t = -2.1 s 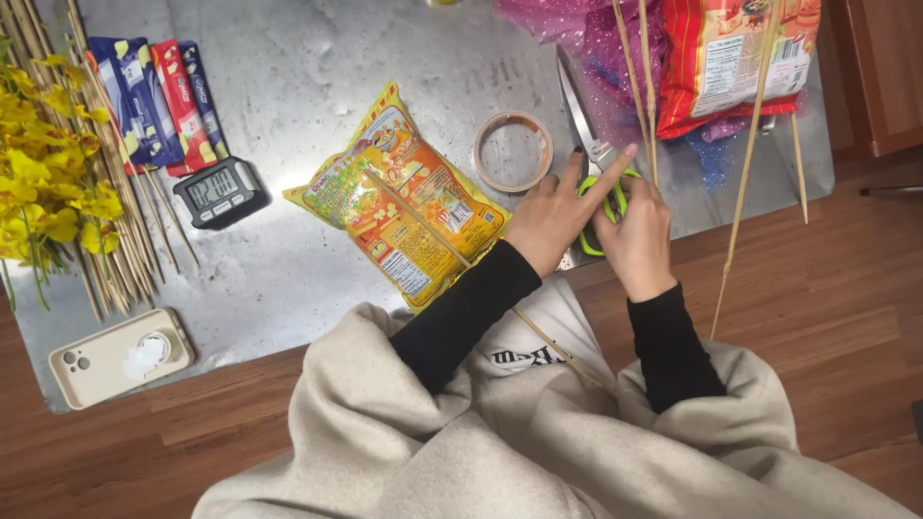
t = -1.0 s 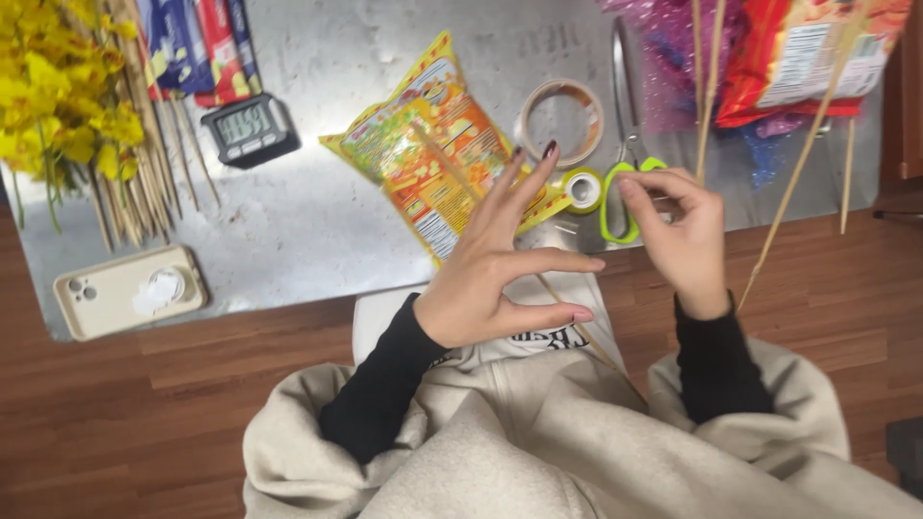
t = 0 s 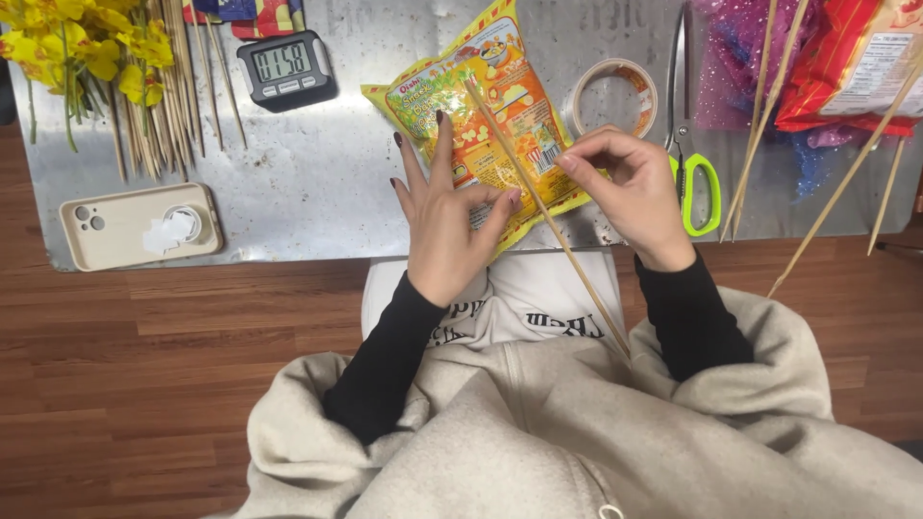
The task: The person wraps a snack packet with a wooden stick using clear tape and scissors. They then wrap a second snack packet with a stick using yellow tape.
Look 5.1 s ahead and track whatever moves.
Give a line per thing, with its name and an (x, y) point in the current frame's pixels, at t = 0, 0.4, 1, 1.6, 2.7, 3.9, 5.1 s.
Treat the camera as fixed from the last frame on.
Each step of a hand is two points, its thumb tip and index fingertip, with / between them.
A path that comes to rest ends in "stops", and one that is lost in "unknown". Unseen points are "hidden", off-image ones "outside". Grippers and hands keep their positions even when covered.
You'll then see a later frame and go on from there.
left hand: (515, 193)/(517, 208) (516, 184)/(513, 215) (513, 181)/(498, 215) (515, 164)/(495, 103) (502, 162)/(502, 110) (548, 188)/(501, 111) (546, 195)/(501, 115)
right hand: (560, 160)/(563, 160) (554, 153)/(556, 156) (552, 153)/(558, 158) (537, 161)/(549, 160) (529, 165)/(550, 161) (526, 155)/(550, 158) (520, 149)/(568, 132)

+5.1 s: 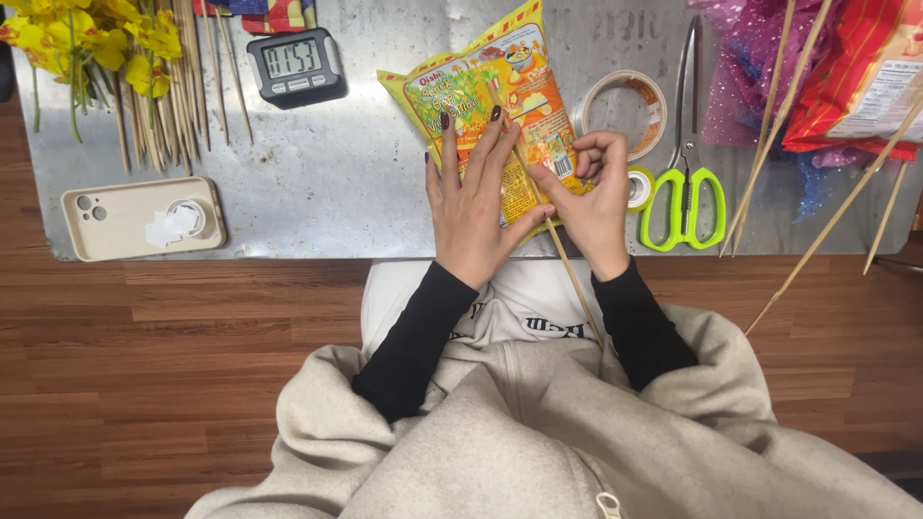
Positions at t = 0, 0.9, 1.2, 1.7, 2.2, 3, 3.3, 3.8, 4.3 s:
yellow snack packet: (493, 123) (488, 124) (482, 128) (481, 141) (599, 100) outside outside outside outside
long wooden stick: (548, 219) (543, 221) (544, 222) (552, 234) (650, 225) outside outside outside outside
left hand: (555, 210)/(514, 130) (500, 175)/(478, 117) (483, 183)/(478, 130) (492, 206)/(430, 148) (611, 188)/(547, 89) outside outside outside outside
right hand: (531, 163)/(579, 148) (532, 155)/(571, 119) (543, 156)/(565, 120) (555, 163)/(561, 130) (666, 132)/(680, 82) outside outside outside outside

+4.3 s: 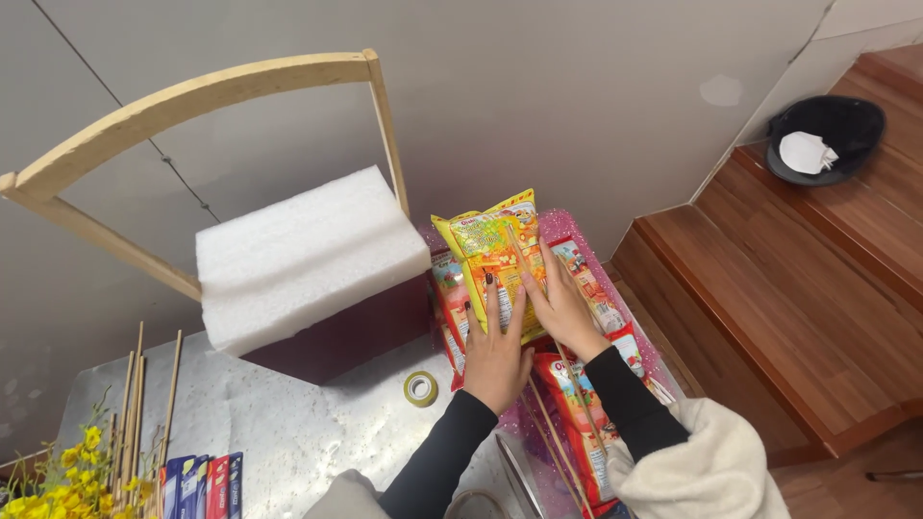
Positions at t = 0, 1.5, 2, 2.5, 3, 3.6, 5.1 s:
yellow snack packet: (499, 264) (545, 306) stops
long wooden stick: (568, 368) (583, 396) stops
large white tape roll: (476, 509) (476, 509) (476, 509) (476, 509) (476, 509) outside (437, 462)
small yellow tape roll: outside outside outside outside outside outside (449, 408)
maroon foam-topped box with wooden handle: (320, 281) (320, 281) (334, 269) (333, 277) (336, 345) stops
left hand: (529, 351)/(521, 290) (396, 363)/(342, 316) (227, 332)/(207, 331) (204, 339)/(194, 333) (263, 401)/(188, 404) outside (421, 500)/(420, 491)
right hand: (522, 272)/(538, 237) (418, 324)/(433, 267) (381, 256)/(414, 227) (378, 277)/(407, 248) (396, 311)/(417, 281) outside (441, 431)/(444, 405)

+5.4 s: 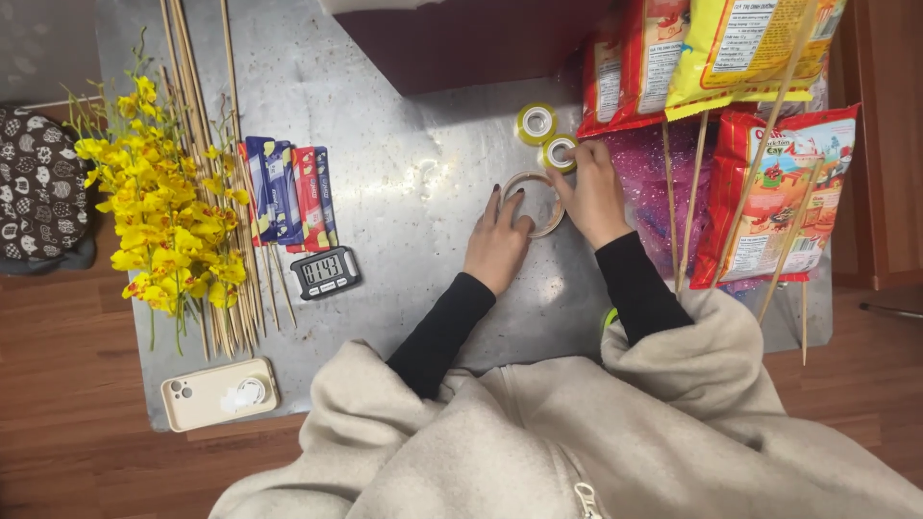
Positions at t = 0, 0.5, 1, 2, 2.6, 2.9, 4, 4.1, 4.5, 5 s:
slim red snack packet: (310, 198) (310, 198) (310, 198) (303, 183) (315, 183) (343, 210) (482, 305) stops
thin wooden skewer: (270, 285) (270, 285) (270, 285) hidden (259, 239) (365, 310) (478, 332) (477, 329) (479, 331) (473, 325)
left hand: (523, 238)/(525, 229) (508, 253)/(491, 257) (393, 293)/(388, 286) (257, 271)/(234, 263) (258, 269)/(247, 268) (327, 294)/(311, 271) (484, 364)/(463, 319) (483, 365)/(462, 321) (482, 368)/(462, 325) (494, 333)/(494, 299)
right hand: (552, 176)/(567, 159) (522, 211)/(520, 201) (385, 273)/(387, 271) (274, 229)/(285, 182) (293, 218)/(296, 179) (328, 247)/(325, 207) (477, 344)/(487, 313) (478, 346)/(489, 317) (481, 350)/(494, 321) (512, 317)/(519, 291)

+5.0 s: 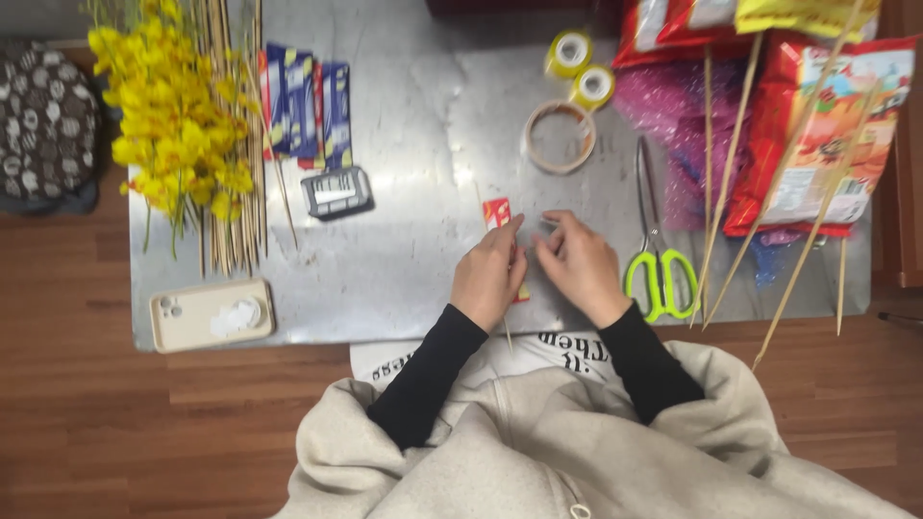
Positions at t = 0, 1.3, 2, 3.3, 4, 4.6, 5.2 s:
green-handled scissors: (652, 242) (652, 242) (652, 242) (659, 253) (654, 297) (647, 293) (639, 300)
large white tape roll: (560, 137) (554, 171) (530, 263) (557, 281) (508, 299) (510, 305) (516, 311)
thin wooden skewer: (492, 259) (461, 245) stops
small piece of white tape: hidden hidden hidden hidden hidden (524, 274) (512, 239)
left hand: (518, 252)/(521, 217) (578, 205)/(576, 184) (550, 290)/(540, 243) (569, 287)/(565, 246) (518, 304)/(516, 269) (525, 308)/(525, 271) (521, 308)/(505, 230)
right hand: (537, 242)/(546, 216) (585, 193)/(588, 174) (557, 269)/(561, 273) (636, 299)/(669, 252) (660, 350)/(646, 303) (649, 340)/(638, 299) (647, 366)/(634, 311)

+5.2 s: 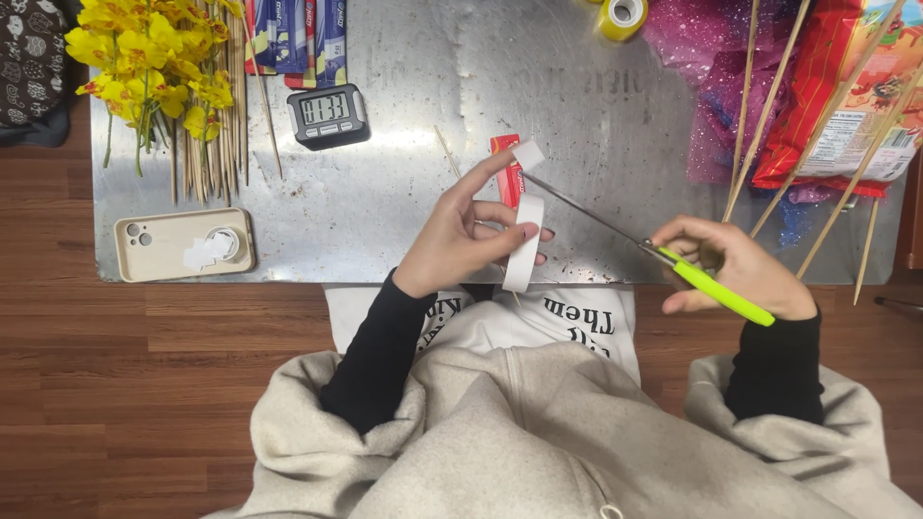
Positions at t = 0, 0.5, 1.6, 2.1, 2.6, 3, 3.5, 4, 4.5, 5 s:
green-handled scissors: (653, 251) (596, 159) (541, 126) (534, 125) (524, 128) (520, 133) (547, 127) (578, 153) (575, 162) (611, 166)
large white tape roll: (524, 245) (526, 255) (510, 275) (510, 271) (509, 265) (507, 267) (511, 265) (525, 208) (524, 215) (523, 223)
thin wooden skewer: (454, 167) (454, 167) (471, 209) (469, 207) (474, 207) (494, 193) (482, 198) (465, 204) stops
small piece of white tape: (528, 154) (539, 192) (508, 166) (505, 164) stops
left hand: (534, 235)/(520, 146) (545, 243)/(539, 187) (513, 232)/(497, 188) (518, 232)/(500, 187) (531, 220)/(504, 168) (531, 222)/(517, 181) (526, 218)/(511, 172) (532, 228)/(525, 151) (534, 228)/(524, 151) (539, 228)/(546, 197)
right hand: (660, 317)/(651, 256) (551, 197)/(587, 159) (514, 156)/(544, 124) (514, 154)/(540, 125) (514, 160)/(537, 129) (516, 167)/(536, 135) (542, 153)/(561, 125) (552, 187)/(581, 154) (547, 200)/(579, 162) (572, 187)/(612, 149)

